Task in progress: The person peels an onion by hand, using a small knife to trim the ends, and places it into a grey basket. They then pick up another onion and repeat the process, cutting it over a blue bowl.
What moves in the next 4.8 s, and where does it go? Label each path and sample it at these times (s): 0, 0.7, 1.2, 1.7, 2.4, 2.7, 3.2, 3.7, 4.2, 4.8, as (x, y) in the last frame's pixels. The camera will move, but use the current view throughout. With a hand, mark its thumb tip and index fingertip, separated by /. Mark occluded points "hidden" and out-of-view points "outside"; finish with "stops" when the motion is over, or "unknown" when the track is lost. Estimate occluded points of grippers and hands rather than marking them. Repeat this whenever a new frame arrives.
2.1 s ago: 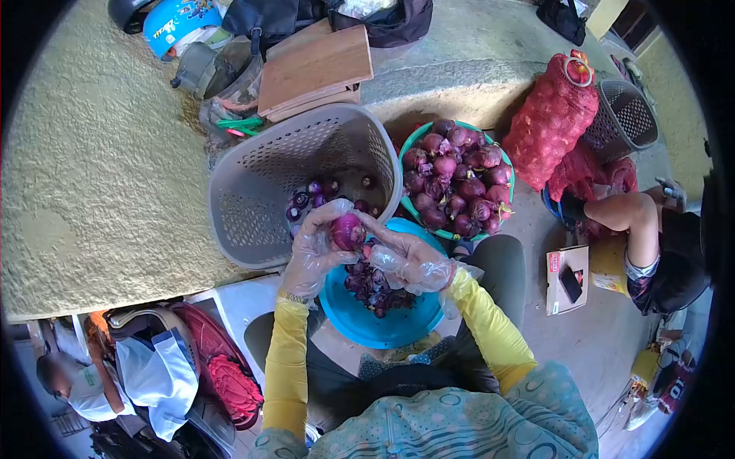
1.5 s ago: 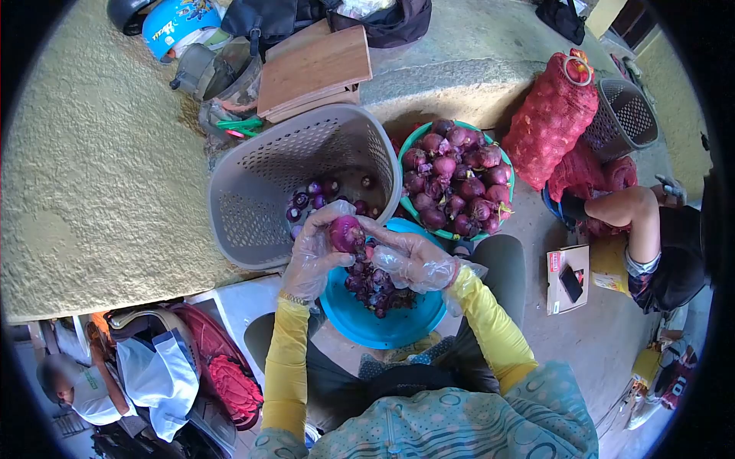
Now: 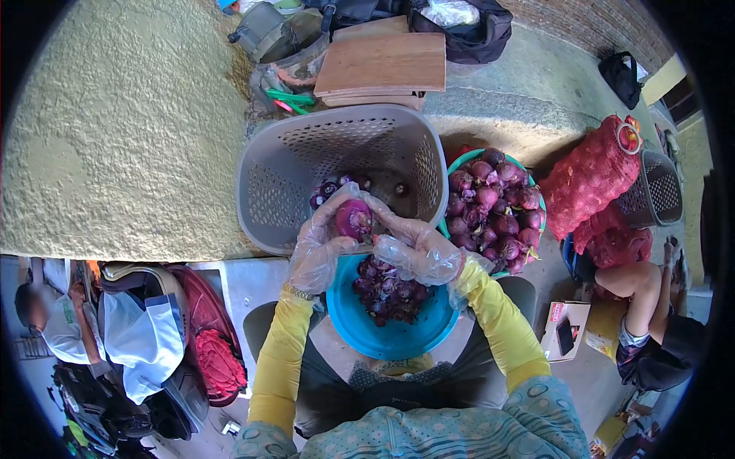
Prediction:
red onion: (354, 219) (355, 219) (351, 222) (354, 229) (353, 231) (349, 224) (347, 227) (350, 241) (350, 241) (346, 236)
left hand: (356, 246)/(349, 195) (351, 237)/(350, 193) (337, 226)/(355, 195) (337, 223)/(362, 209) (330, 219)/(367, 209) (342, 231)/(352, 199) (336, 228)/(351, 202) (332, 223)/(357, 222) (330, 215)/(365, 213) (318, 215)/(354, 213)
right hand: (379, 245)/(369, 199) (381, 245)/(368, 203) (382, 247)/(365, 208) (381, 248)/(362, 210) (379, 249)/(361, 213) (377, 244)/(361, 206) (374, 250)/(359, 209) (378, 262)/(358, 222) (375, 259)/(353, 218) (369, 257)/(353, 212)

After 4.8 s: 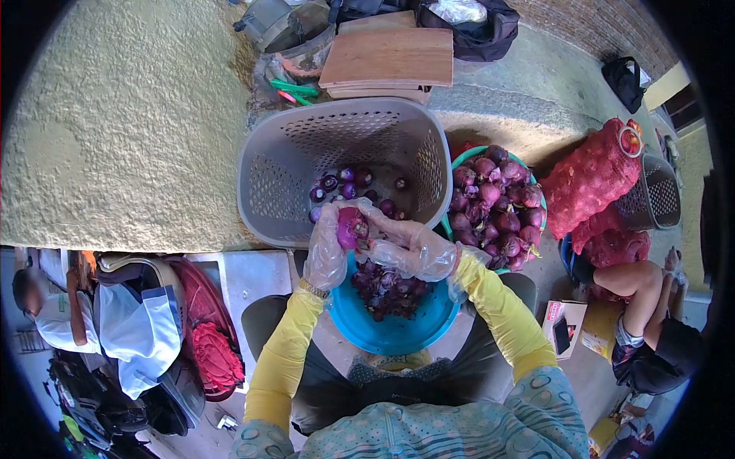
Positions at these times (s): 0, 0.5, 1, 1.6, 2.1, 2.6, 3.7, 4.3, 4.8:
red onion: (351, 228) (353, 232) (356, 239) (360, 304) (354, 312) (357, 294) (374, 304) stops
left hand: (323, 206)/(359, 205) (324, 200)/(364, 211) (340, 204)/(375, 216) (342, 274)/(378, 285) (330, 285)/(368, 287) (328, 271)/(356, 263) (361, 276)/(392, 286) (368, 282)/(390, 285) (360, 276)/(388, 278)
right hand: (375, 250)/(359, 204) (380, 251)/(361, 209) (383, 269)/(361, 234) (418, 325)/(398, 306) (401, 323)/(400, 311) (407, 314)/(409, 309) (378, 331)/(391, 286) (376, 330)/(386, 284) (377, 322)/(402, 291)

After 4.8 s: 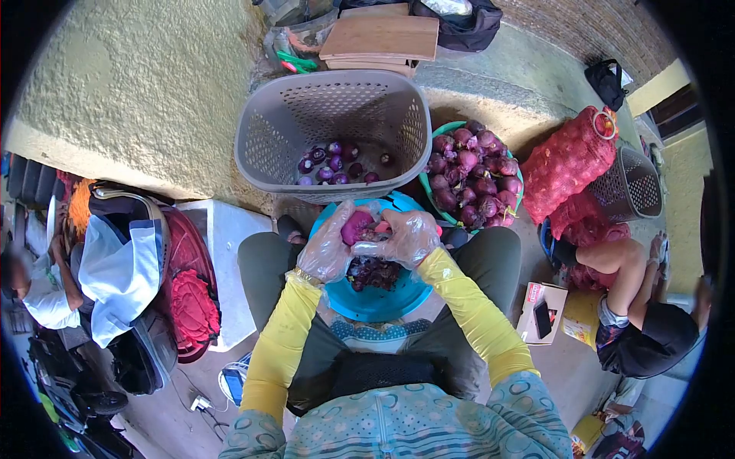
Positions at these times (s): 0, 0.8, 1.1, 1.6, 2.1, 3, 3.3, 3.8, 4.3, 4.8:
red onion: (357, 228) (354, 218) (345, 209) (348, 188) (355, 182) stops
pink utility knife: (381, 228) (383, 223) (406, 235) (402, 264) (401, 245) (376, 204) (373, 202) hidden hidden hidden
left hand: (345, 201)/(371, 207) (335, 197)/(358, 197) (332, 199)/(345, 188) (363, 203)/(351, 168) (362, 191)/(354, 161) (357, 181)/(353, 164) (356, 180)/(352, 164) (359, 182)/(355, 165) stops
right hand: (359, 254)/(384, 228) (364, 233)/(380, 224) (393, 218)/(388, 216) (396, 261)/(393, 235) (397, 257)/(398, 224) (376, 226)/(388, 191) (375, 225)/(383, 190) (364, 230)/(377, 189) (360, 234)/(375, 202) (355, 236)/(364, 213)

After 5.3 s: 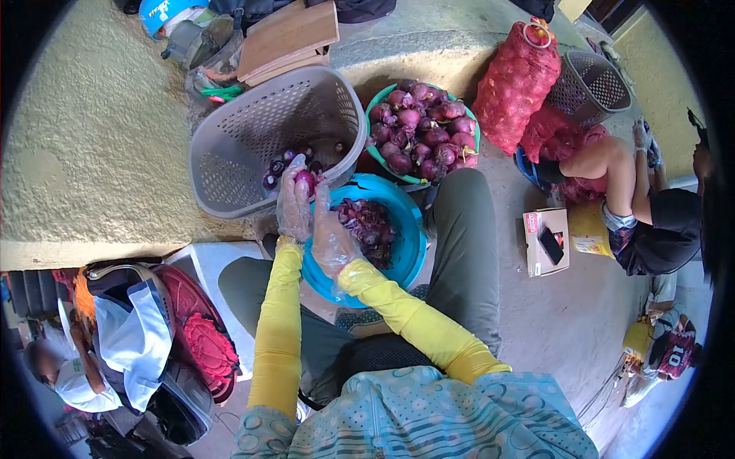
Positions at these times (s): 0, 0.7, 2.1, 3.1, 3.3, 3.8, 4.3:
red onion: (305, 182) (306, 182) (300, 178) (300, 181) (299, 183) (287, 201) (287, 187)
pink utility knife: hidden hidden hidden hidden hidden (359, 208) (320, 153)
right hand: (320, 232)/(324, 197) (321, 235)/(323, 200) (316, 234)/(321, 197) (319, 234)/(322, 198) (329, 240)/(332, 201) (365, 228)/(359, 214) (311, 172)/(314, 164)

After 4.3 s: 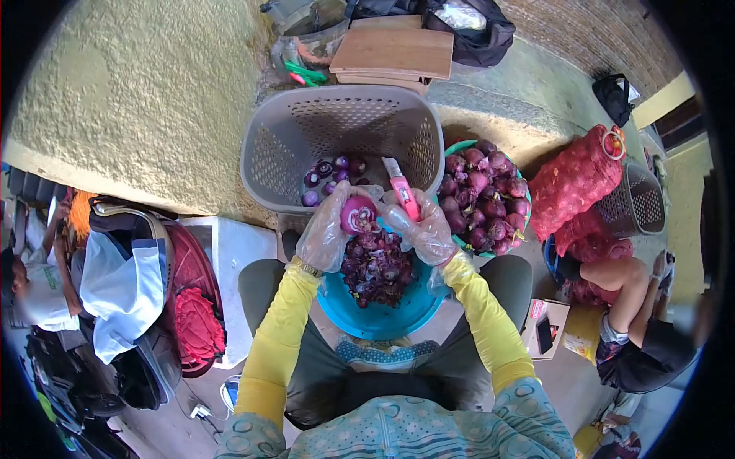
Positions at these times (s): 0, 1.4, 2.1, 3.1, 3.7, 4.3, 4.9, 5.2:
red onion: (358, 215) (347, 201) (354, 208) (362, 210) (369, 214) (353, 206) stops
pink utility knife: (403, 194) (394, 198) (391, 195) (400, 199) (400, 197) (399, 206) (398, 205) (396, 216)
left hand: (340, 185)/(370, 196) (323, 175)/(358, 181) (332, 178)/(363, 190) (342, 179)/(373, 194) (360, 189)/(380, 199) (332, 176)/(364, 190) stops
right hand: (389, 211)/(391, 200) (388, 216)/(383, 207) (392, 209)/(384, 208) (383, 216)/(386, 204) (381, 216)/(384, 203) (382, 238)/(387, 216) (396, 213)/(390, 201) (378, 230)/(397, 223)

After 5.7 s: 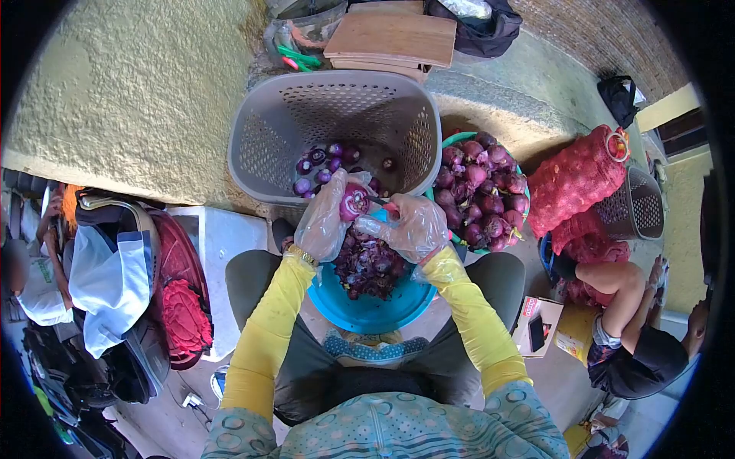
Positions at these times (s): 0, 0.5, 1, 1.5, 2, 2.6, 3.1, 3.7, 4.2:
left hand: (337, 176)/(366, 188) (335, 175)/(365, 186) (341, 178)/(367, 192) (343, 173)/(366, 180) (339, 174)/(360, 181) (345, 177)/(368, 187) (333, 176)/(358, 179) (337, 172)/(364, 177) (325, 166)/(354, 169)
right hand: (359, 227)/(398, 220) (358, 227)/(394, 212) (363, 224)/(393, 215) (363, 224)/(391, 216) (355, 229)/(387, 221) (358, 230)/(387, 220) (355, 228)/(381, 222) (363, 222)/(389, 213) (369, 215)/(393, 213)

